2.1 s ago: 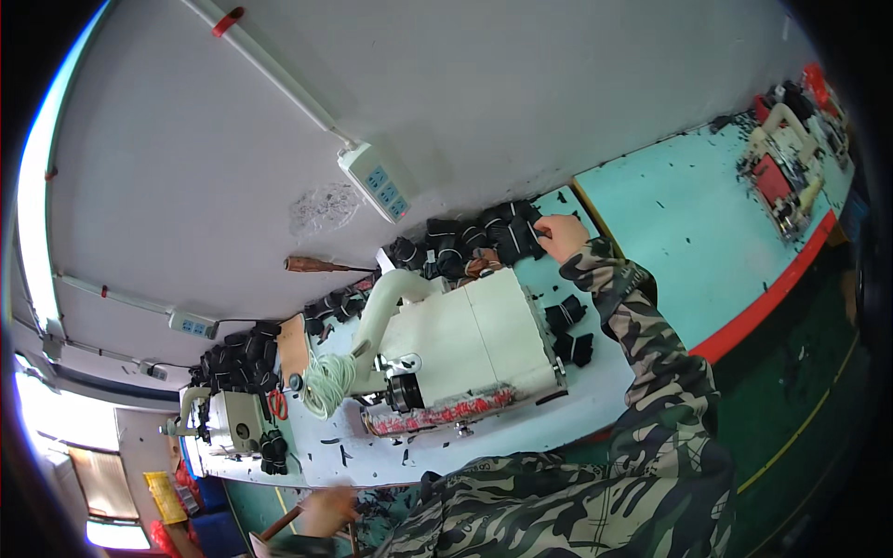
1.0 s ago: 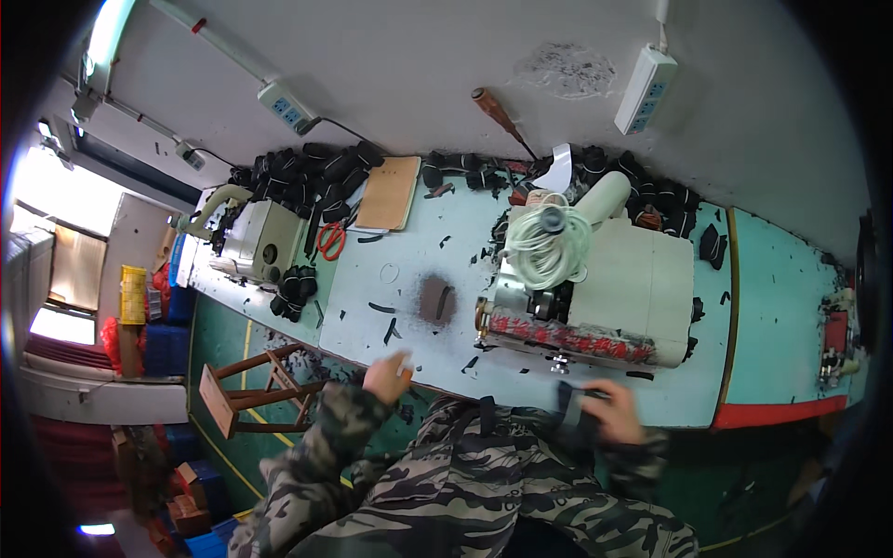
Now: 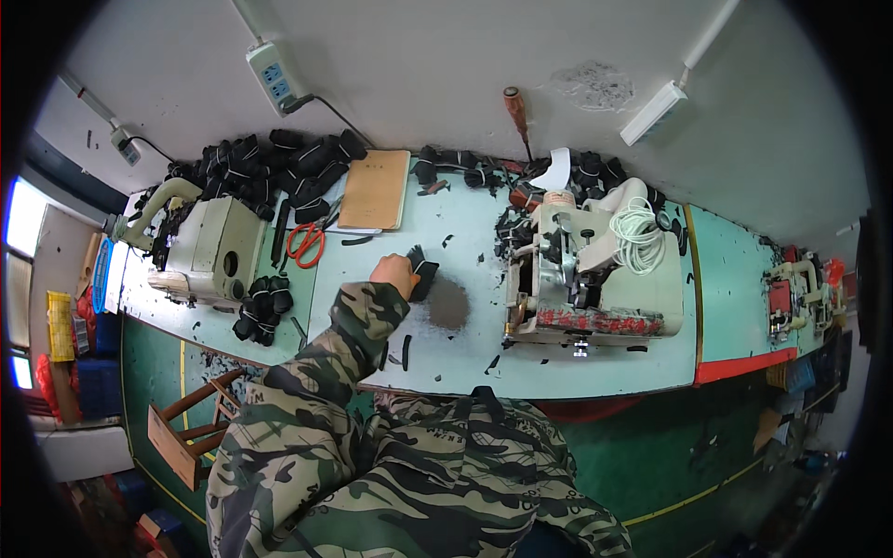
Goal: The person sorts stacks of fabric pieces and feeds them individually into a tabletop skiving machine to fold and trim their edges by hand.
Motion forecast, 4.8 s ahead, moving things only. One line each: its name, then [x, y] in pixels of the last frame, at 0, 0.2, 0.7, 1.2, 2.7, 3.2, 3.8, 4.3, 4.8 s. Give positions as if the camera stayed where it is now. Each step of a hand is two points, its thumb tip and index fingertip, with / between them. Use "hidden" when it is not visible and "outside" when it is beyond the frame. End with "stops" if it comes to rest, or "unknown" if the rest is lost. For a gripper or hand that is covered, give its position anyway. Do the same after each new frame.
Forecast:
bundle of black fabric pieces: [420, 273] [420, 273] [563, 367] [501, 360] [434, 334] [451, 342] [455, 336] stops
black scrap strip: [357, 241] [357, 241] [357, 241] [357, 241] [351, 289] [398, 232] [452, 172] [441, 217] [440, 210]
left hand: [417, 279]/[408, 276] [416, 276]/[410, 274] [534, 380]/[548, 374] [508, 377]/[500, 378] [396, 325]/[381, 299] [443, 273]/[434, 248] [484, 211]/[475, 184] [443, 256]/[438, 226] [432, 213]/[429, 213]
right hand: [557, 493]/[558, 494] [557, 490]/[559, 489] [566, 363]/[525, 369] [484, 353]/[470, 350] [443, 353]/[430, 307] [456, 359]/[455, 309] [453, 359]/[460, 310] [453, 349]/[456, 302] [451, 350]/[458, 302]

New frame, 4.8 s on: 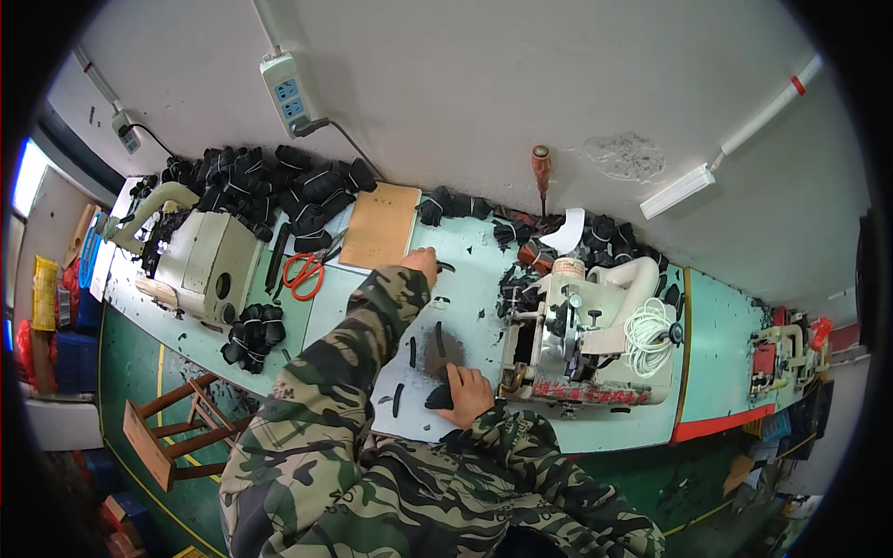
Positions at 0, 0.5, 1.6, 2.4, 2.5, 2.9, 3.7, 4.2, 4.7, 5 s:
bundle of black fabric pieces: [444, 395] [443, 394] [428, 369] [451, 333] stops
small stack of black fabric pieces: hidden hidden hidden hidden hidden [441, 357] [431, 374] [436, 377] stops
black scrap strip: [444, 265] [421, 296] hidden hidden hidden hidden hidden hidden hidden hidden
left hand: [434, 263]/[430, 262] [415, 309]/[417, 289] [381, 439]/[383, 413] [428, 367]/[423, 340] [429, 365]/[426, 338] [431, 366]/[431, 344] [428, 370]/[445, 366] [439, 369]/[454, 369] [444, 370]/[454, 374] [444, 376]/[456, 377]
right hand: [439, 410]/[451, 364] [445, 408]/[452, 363] [426, 385]/[437, 334] [449, 372]/[458, 348] [450, 370]/[459, 347] [447, 374]/[454, 355] [447, 381]/[449, 358] [455, 379]/[454, 359] stops

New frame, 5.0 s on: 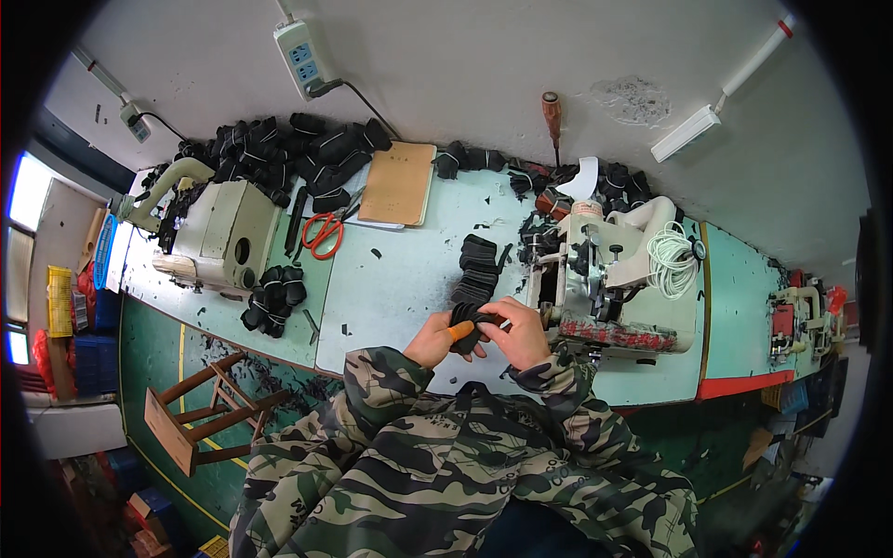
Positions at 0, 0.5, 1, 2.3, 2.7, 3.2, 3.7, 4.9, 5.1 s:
small stack of black fabric pieces: [467, 325] [468, 354] [458, 339] [458, 333] [435, 320] [458, 305] [466, 312] [468, 320] [457, 312]
left hand: [469, 323]/[481, 324] [472, 333]/[488, 351] [451, 321]/[466, 327] [462, 311]/[475, 320] [439, 298]/[450, 306] [466, 309]/[475, 300] [457, 328]/[444, 290] [467, 323]/[443, 288] [457, 310]/[465, 302]
right hand: [483, 328]/[481, 308] [478, 356]/[479, 347] [466, 341]/[466, 329] [473, 322]/[473, 314] [485, 317]/[493, 315] [464, 328]/[459, 320] [477, 324]/[484, 297] [475, 327]/[479, 308] [459, 328]/[465, 308]

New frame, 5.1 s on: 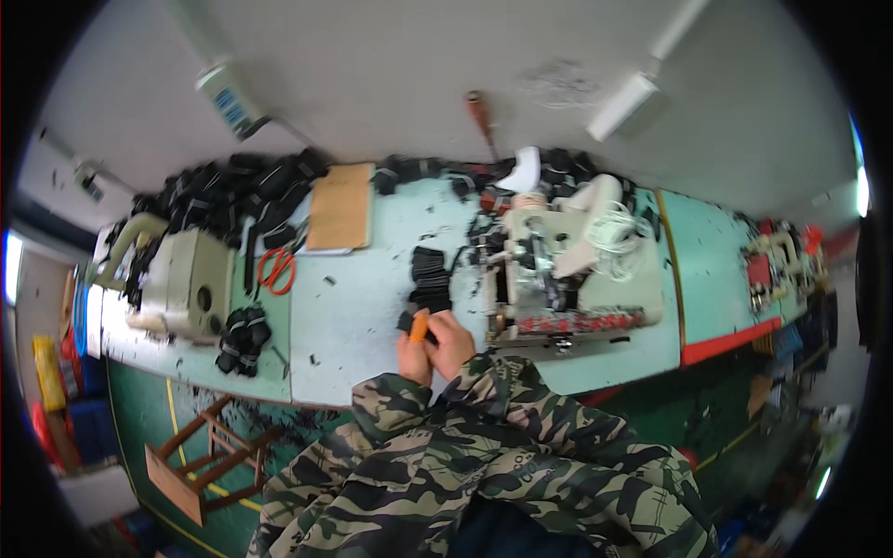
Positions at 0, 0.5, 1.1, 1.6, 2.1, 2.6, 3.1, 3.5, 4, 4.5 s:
small stack of black fabric pieces: [414, 326] [405, 291] hidden hidden [434, 247] [427, 261] [564, 342] [557, 335] [554, 341] [551, 334]
left hand: [415, 324]/[422, 314] [426, 292]/[416, 279] [525, 256]/[512, 254] [450, 238]/[453, 244] [455, 247]/[455, 256] [441, 275]/[428, 266] [544, 356]/[547, 332] [542, 346]/[544, 325] [542, 351]/[542, 324] [542, 329]/[544, 322]
right hand: [419, 343]/[421, 322] [505, 356]/[519, 345] [502, 321]/[507, 319] [507, 335]/[513, 333] [537, 350]/[540, 354] [526, 353]/[534, 356] [570, 358]/[575, 325] [560, 350]/[582, 305] [565, 344]/[567, 312] [557, 334]/[556, 320]

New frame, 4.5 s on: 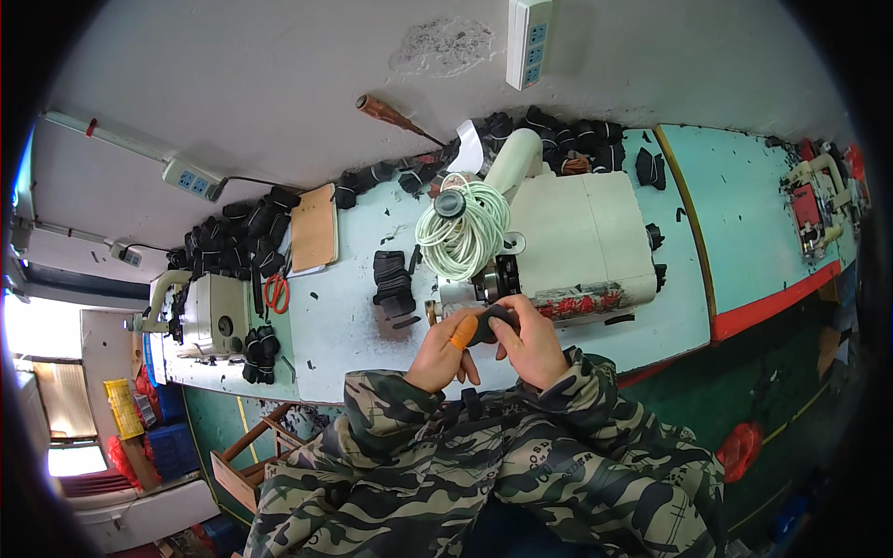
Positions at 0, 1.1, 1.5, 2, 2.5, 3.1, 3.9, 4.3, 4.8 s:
small stack of black fabric pieces: [490, 324] [468, 307] [466, 306] [481, 308] [471, 304] [480, 303] [489, 309] [511, 310] [499, 316]
left hand: [471, 321]/[486, 311] [448, 284]/[459, 294] [450, 285]/[461, 291] [457, 286]/[468, 288] [450, 286]/[462, 285] [456, 288]/[466, 295] [455, 288]/[467, 294] [454, 287]/[463, 291] [518, 358]/[501, 321]
right hand: [493, 324]/[497, 308] [513, 298]/[512, 290] [517, 296]/[514, 285] [514, 299]/[511, 287] [519, 293]/[517, 282] [516, 296]/[513, 281] [522, 304]/[518, 294] [524, 302]/[519, 289] [510, 324]/[512, 303]

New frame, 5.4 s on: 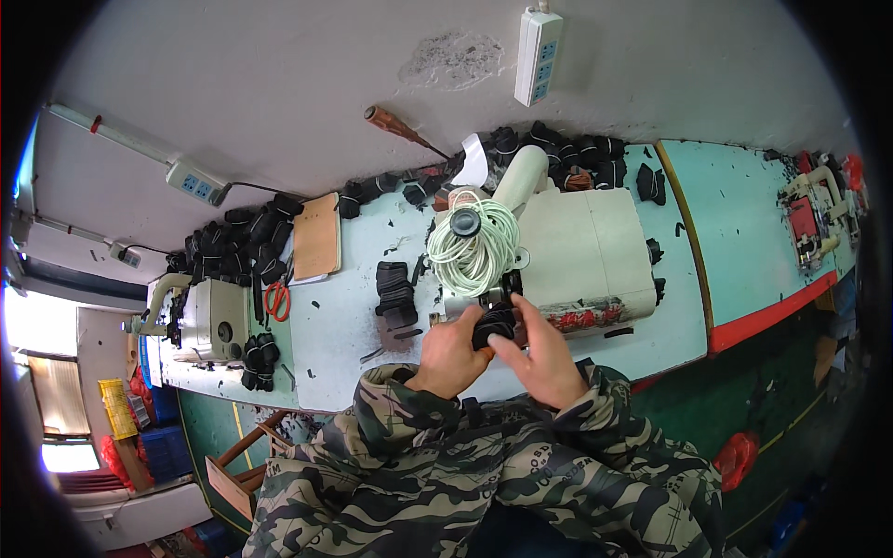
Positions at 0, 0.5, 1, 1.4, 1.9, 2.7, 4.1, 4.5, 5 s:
small stack of black fabric pieces: [494, 328] [492, 329] [489, 335] [488, 331] [452, 322] [461, 317] [473, 316] [475, 317] [486, 321]
left hand: [493, 346]/[483, 315] [488, 341]/[483, 318] [470, 318]/[492, 322] [471, 316]/[485, 323] [446, 299]/[456, 312] [450, 291]/[462, 304] [453, 299]/[464, 303] [451, 304]/[461, 305] [459, 303]/[470, 301]
right hand: [489, 345]/[507, 306] [494, 340]/[501, 308] [498, 335]/[496, 324] [494, 325]/[499, 318] [500, 309]/[503, 303] [514, 312]/[512, 301] [516, 314]/[515, 302] [518, 312]/[516, 297] [516, 320]/[512, 304]

